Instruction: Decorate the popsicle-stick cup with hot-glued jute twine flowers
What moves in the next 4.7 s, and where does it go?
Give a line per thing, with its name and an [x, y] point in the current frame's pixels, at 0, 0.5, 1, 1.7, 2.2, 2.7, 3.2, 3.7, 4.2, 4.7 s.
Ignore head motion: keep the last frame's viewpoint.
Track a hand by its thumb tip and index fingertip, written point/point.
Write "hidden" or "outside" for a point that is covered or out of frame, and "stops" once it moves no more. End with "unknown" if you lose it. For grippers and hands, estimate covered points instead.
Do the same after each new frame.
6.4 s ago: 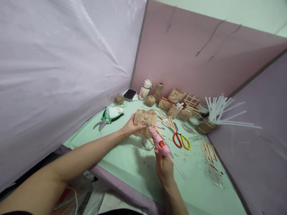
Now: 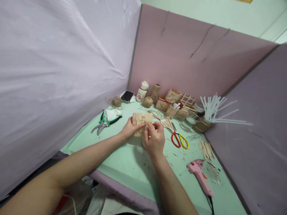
right hand: [148, 129]/[146, 122] [147, 129]/[145, 122] [147, 129]/[145, 124] [149, 129]/[145, 125] [150, 127]/[154, 120] [149, 127]/[159, 118] stops

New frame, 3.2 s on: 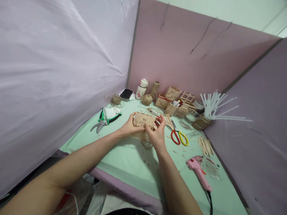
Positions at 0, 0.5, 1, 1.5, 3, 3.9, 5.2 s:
popsicle-stick cup with twine flowers: [144, 122] [144, 123] [145, 123] [145, 123] [137, 116] stops
right hand: [147, 124]/[160, 115] [150, 125]/[158, 115] [148, 127]/[158, 115] [147, 127]/[158, 115] [138, 129]/[141, 122] [150, 123]/[149, 118] [171, 127]/[169, 122]

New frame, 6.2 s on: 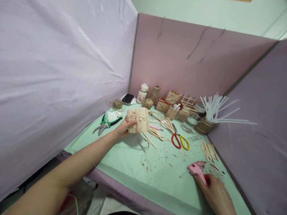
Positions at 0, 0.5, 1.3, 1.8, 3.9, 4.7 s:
popsicle-stick cup with twine flowers: [138, 120] [139, 122] [142, 127] [142, 127] [141, 125] [139, 120]
pink hot glue gun: [197, 171] [211, 158] [163, 149] [162, 148] [197, 168] [196, 177]
left hand: [137, 121]/[137, 115] [139, 124]/[138, 116] [141, 129]/[141, 118] [141, 130]/[140, 118] [140, 126]/[139, 117] [140, 122]/[135, 115]
right hand: [195, 172]/[201, 179] [201, 160]/[198, 154] [158, 153]/[156, 151] [157, 152]/[155, 152] [194, 171]/[198, 178] [132, 131]/[132, 128]

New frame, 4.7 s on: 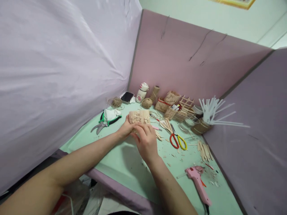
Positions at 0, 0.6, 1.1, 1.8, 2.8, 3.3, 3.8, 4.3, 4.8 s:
right hand: [134, 131]/[133, 128] [152, 127]/[150, 128] [151, 127]/[150, 129] [151, 127]/[150, 129] [152, 128]/[150, 124] [149, 129]/[147, 123] [153, 128]/[149, 123] [153, 128]/[148, 123] [153, 129]/[155, 123]

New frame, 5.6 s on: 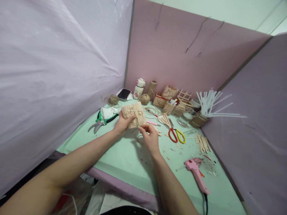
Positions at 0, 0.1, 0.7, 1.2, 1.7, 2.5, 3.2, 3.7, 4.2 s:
popsicle-stick cup with twine flowers: [134, 115] [134, 115] [139, 115] [140, 116] [141, 117] [142, 118] [142, 119] [145, 118] [141, 112]
left hand: [136, 115]/[128, 109] [136, 115]/[128, 109] [138, 119]/[131, 109] [140, 122]/[131, 108] [140, 124]/[132, 107] [141, 124]/[134, 109] [142, 125]/[135, 109] unknown
right hand: [140, 127]/[141, 128] [142, 126]/[142, 128] [146, 124]/[148, 129] [151, 124]/[151, 125] [151, 124]/[151, 126] [153, 123]/[153, 125] [148, 124]/[155, 119] [150, 122]/[155, 119] [148, 123]/[151, 126]

